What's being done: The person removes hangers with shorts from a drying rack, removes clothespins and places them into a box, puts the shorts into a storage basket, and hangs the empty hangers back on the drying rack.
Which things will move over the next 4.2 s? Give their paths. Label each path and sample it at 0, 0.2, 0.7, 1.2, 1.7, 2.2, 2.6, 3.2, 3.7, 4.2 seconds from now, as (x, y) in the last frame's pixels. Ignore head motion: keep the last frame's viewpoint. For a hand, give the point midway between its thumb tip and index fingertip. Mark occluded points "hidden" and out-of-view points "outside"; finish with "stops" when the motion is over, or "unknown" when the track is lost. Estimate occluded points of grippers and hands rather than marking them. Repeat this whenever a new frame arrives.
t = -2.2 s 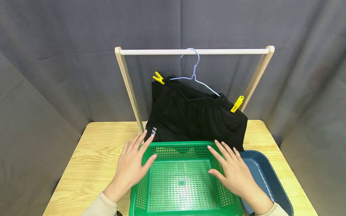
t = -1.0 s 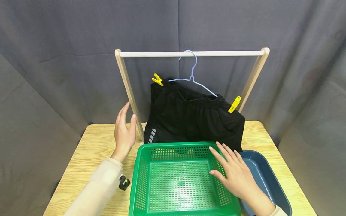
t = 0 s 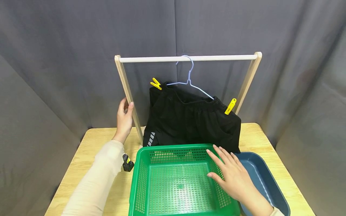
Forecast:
light blue wire hanger: (189, 83) (189, 83) (189, 83) (189, 83) (189, 83) (189, 83) (188, 84) (188, 83) (192, 77) (195, 76)
yellow clothespin: (231, 107) (231, 107) (231, 107) (231, 107) (231, 107) (231, 107) (229, 107) (234, 102) (241, 97) (250, 98)
right hand: (206, 160) (207, 158) (210, 147) (219, 132) (231, 118) (230, 113) (228, 113) (233, 108) (240, 104) (249, 106)

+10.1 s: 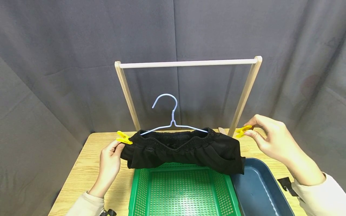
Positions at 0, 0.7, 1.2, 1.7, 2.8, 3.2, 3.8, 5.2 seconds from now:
yellow clothespin: (243, 131) (254, 134) (260, 145) (259, 158) (254, 187) stops
right hand: (241, 130) (250, 135) (255, 146) (253, 159) (245, 180) (245, 181) (248, 175) (229, 146)

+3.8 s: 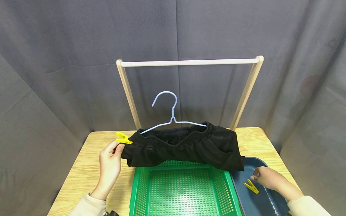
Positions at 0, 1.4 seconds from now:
right hand: (247, 173) (229, 145)

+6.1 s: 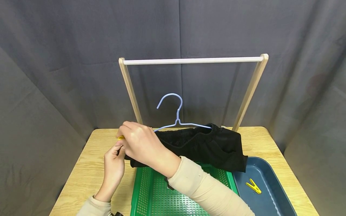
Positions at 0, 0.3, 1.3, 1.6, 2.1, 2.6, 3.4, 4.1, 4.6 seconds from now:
yellow clothespin: (121, 138) (121, 138) (137, 153) (146, 161) (161, 167) (180, 167) (224, 165) (253, 165) (258, 168)
right hand: (128, 135) (127, 134) (134, 151) (142, 158) (156, 164) (175, 164) (218, 162) (245, 163) (250, 166)

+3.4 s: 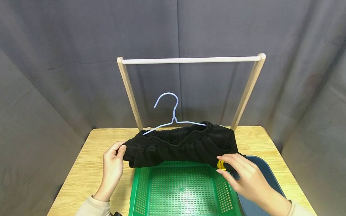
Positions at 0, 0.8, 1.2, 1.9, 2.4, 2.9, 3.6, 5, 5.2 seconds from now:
yellow clothespin: (221, 164) (251, 164) (255, 167) (254, 177) (253, 180) (255, 180) (257, 182) stops
right hand: (216, 162) (243, 162) (248, 165) (248, 177) (249, 179) (251, 175) (249, 158) (222, 126) (216, 126)

